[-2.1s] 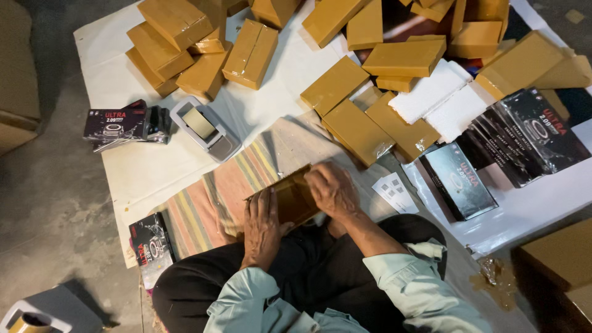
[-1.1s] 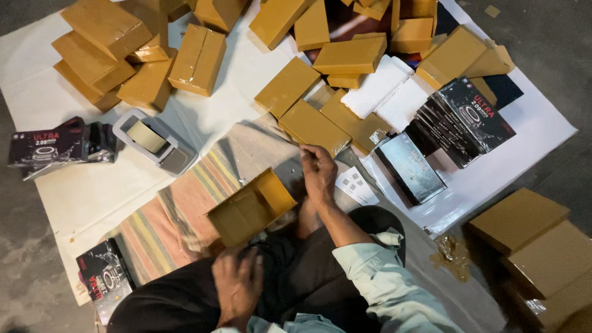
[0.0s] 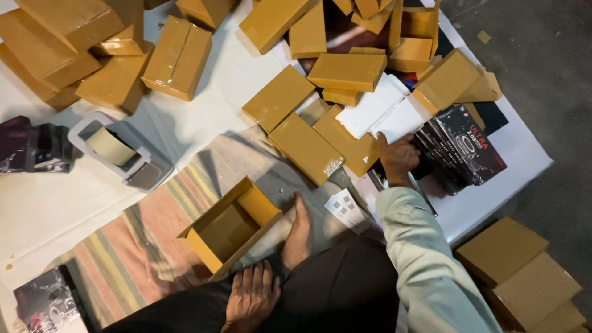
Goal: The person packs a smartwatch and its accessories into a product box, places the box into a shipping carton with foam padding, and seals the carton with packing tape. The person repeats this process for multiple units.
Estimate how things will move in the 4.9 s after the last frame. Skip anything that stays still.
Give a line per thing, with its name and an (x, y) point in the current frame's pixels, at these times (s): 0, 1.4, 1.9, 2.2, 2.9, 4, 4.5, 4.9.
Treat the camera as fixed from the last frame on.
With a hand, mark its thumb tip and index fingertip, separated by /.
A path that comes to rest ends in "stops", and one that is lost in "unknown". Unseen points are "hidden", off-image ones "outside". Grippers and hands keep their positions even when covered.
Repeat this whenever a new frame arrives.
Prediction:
open brown cardboard carton: (231, 228) (235, 226) (238, 221) (240, 219) (241, 222) (236, 215) (241, 213) (209, 214)
white foam sheet: (401, 120) (170, 304) (195, 269) (198, 264) (209, 252) (197, 236) (181, 291) (181, 291)
left hand: (276, 277)/(264, 260) (217, 247)/(172, 240) (203, 246)/(205, 244) (205, 248)/(197, 245) (202, 250)/(200, 251) (198, 244)/(195, 240) (195, 229)/(195, 237) (164, 235)/(165, 242)
right hand: (383, 132)/(418, 128) (257, 224)/(234, 207) (246, 213)/(256, 196) (251, 201)/(261, 190) (251, 217)/(256, 196) (220, 248)/(223, 224) (368, 201)/(369, 188) (395, 208)/(417, 178)

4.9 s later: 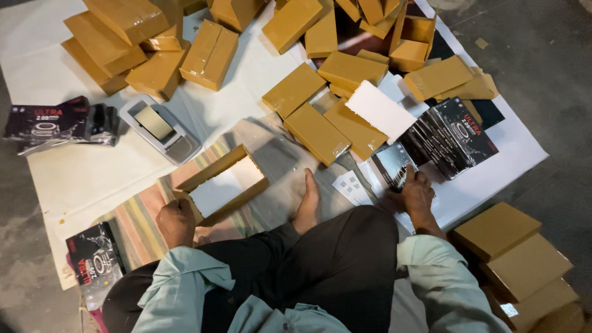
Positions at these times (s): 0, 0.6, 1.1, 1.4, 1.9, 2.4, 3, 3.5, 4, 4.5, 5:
open brown cardboard carton: (222, 185) (219, 182) (212, 178) (209, 180) (198, 178) stops
black smartwatch box lid: (396, 167) (402, 170) (386, 177) (291, 223) (280, 180) (283, 169) (263, 211) (263, 211) (272, 198) (261, 189) (256, 187)
white smartwatch box tray: hidden hidden hidden hidden (278, 181) (282, 170) (264, 211) (266, 208) (278, 197) (265, 189) (261, 185)
left hand: (184, 199)/(183, 206) (177, 211)/(155, 207) (207, 208)/(200, 198) (201, 212)/(200, 210) (195, 213)/(198, 208) (195, 210)/(198, 202) (242, 213)/(244, 211) (230, 204)/(222, 201) (239, 199)/(230, 188) (252, 186)/(252, 180) (256, 182)/(253, 185)
right hand: (391, 191)/(411, 162) (397, 198)/(423, 163) (389, 201)/(394, 167) (307, 235)/(295, 220) (296, 189)/(285, 188) (302, 180)/(285, 178) (279, 203)/(275, 206) (274, 207)/(269, 214) (286, 200)/(283, 200) (269, 195)/(269, 186) (261, 198)/(264, 185)

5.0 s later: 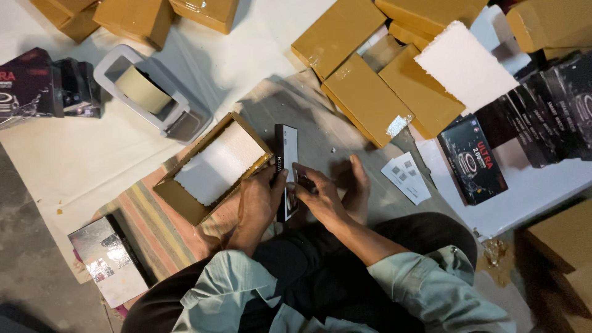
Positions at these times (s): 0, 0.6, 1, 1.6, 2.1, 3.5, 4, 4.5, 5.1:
black smartwatch box lid: (283, 172) (299, 174) (293, 169) (286, 176) (287, 178) (282, 185) (285, 188) (277, 193) (278, 187)
white smartwatch box tray: (290, 170) hidden hidden hidden hidden (291, 186) (292, 190) (308, 191) (305, 185)
left hand: (286, 170)/(280, 170) (298, 177)/(290, 159) (301, 184)/(288, 149) (294, 188)/(276, 160) (294, 187)/(279, 163) (294, 199)/(280, 169) (296, 207)/(278, 168) (302, 201)/(268, 154) (292, 202)/(274, 155)
right hand: (290, 186)/(292, 166) (304, 179)/(298, 166) (308, 177)/(308, 164) (305, 181)/(300, 156) (304, 176)/(296, 158) (294, 193)/(303, 153) (296, 195)/(295, 152) (320, 180)/(297, 173) (322, 163)/(321, 158)

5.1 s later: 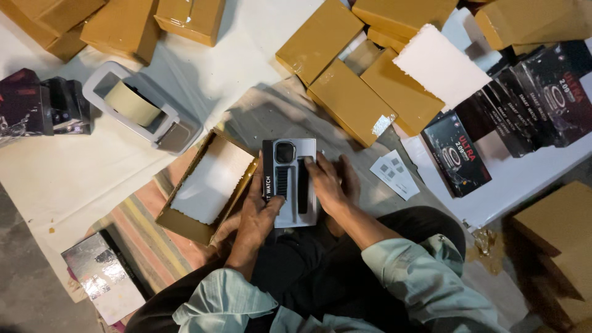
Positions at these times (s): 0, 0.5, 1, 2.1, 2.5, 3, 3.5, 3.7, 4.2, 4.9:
black smartwatch box lid: (268, 185) (260, 189) (259, 190) (251, 186) (252, 186) (241, 168) (241, 168) (241, 168) (241, 168) (265, 179)
white smartwatch box tray: (294, 182) (293, 185) (285, 189) (271, 197) (272, 197) (265, 209) (265, 209) (265, 209) (265, 209) (284, 189)
smartwatch body: (285, 153) (285, 153) (277, 159) (282, 152) (302, 140) (267, 177) (262, 184) (258, 185) (262, 184) (264, 171)
left hand: (283, 199)/(262, 154) (269, 191)/(270, 187) (266, 189)/(266, 185) (272, 196)/(234, 177) (275, 199)/(240, 176) (230, 179)/(264, 156) (209, 186)/(266, 156) (200, 189)/(262, 155) (203, 191)/(262, 157) (271, 197)/(255, 189)
right hand: (309, 160)/(309, 155) (305, 164)/(307, 147) (286, 169)/(281, 139) (286, 151)/(286, 117) (310, 138)/(320, 120) (279, 181)/(285, 141) (278, 182)/(297, 131) (263, 202)/(281, 142) (263, 194)/(276, 145) (273, 173)/(276, 143)

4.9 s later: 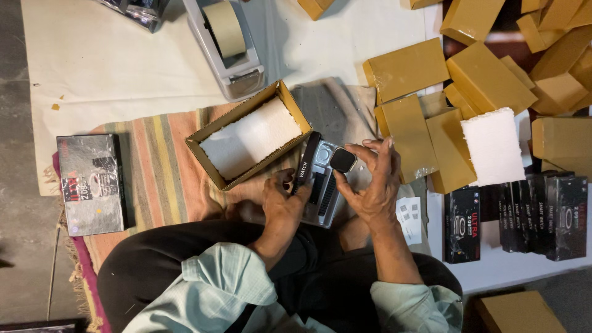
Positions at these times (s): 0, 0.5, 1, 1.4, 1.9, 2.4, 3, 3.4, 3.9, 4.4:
black smartwatch box lid: (304, 168) (304, 166) (302, 167) (303, 167) (305, 167) (308, 165) (308, 164) (308, 165) (321, 171) (307, 166)
smartwatch body: (342, 160) (334, 155) (347, 152) (355, 153) (354, 157) (332, 158) (331, 152) (329, 155) (330, 149) (331, 143)
left hand: (306, 188)/(288, 173) (305, 184)/(292, 170) (303, 183)/(296, 173) (304, 184)/(296, 174) (305, 184)/(297, 173) (308, 183)/(299, 172) (309, 183)/(297, 172) (310, 184)/(302, 173) (321, 192)/(308, 172) (309, 180)/(312, 175)
right hand: (336, 165)/(388, 140) (331, 163)/(370, 120) (344, 158)/(383, 126) (349, 158)/(405, 128) (349, 163)/(401, 135) (331, 167)/(359, 123) (335, 162)/(374, 127) (341, 173)/(347, 145) (343, 180)/(348, 146) (360, 183)/(382, 162)

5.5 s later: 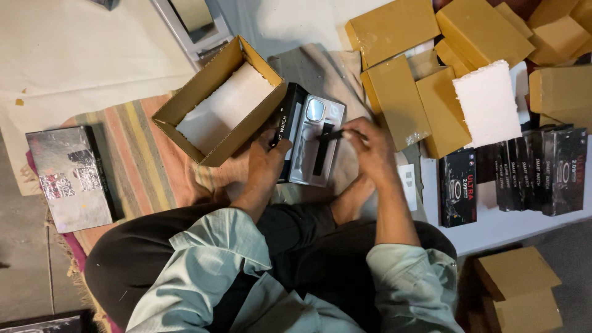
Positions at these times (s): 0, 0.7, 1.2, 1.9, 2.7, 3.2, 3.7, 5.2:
black smartwatch box lid: (287, 127) (288, 126) (289, 128) (289, 127) (287, 130) (293, 135) (294, 137) (303, 141)
white smartwatch box tray: (317, 142) (318, 141) (319, 142) (317, 143) (316, 144) (323, 142) (323, 142) (328, 159)
black watch strap: (331, 135) (330, 141) (337, 139) (333, 146) (328, 146) (331, 140) (335, 135) (322, 124)
white charging cable: (306, 151) (306, 151) (306, 151) (306, 151) (306, 151) (320, 150) (329, 149) (325, 175)
left hand: (287, 141)/(281, 131) (289, 140)/(280, 132) (288, 140)/(276, 132) (289, 142)/(280, 133) (289, 143)/(282, 135) (298, 148)/(297, 145) (298, 149)/(297, 149) (305, 158)/(299, 142)
right hand: (344, 134)/(345, 126) (333, 131)/(333, 124) (355, 133)/(344, 126) (339, 133)/(336, 122) (330, 139)/(332, 130) (326, 150)/(330, 142) (331, 147)/(333, 148) (323, 151)/(315, 126)

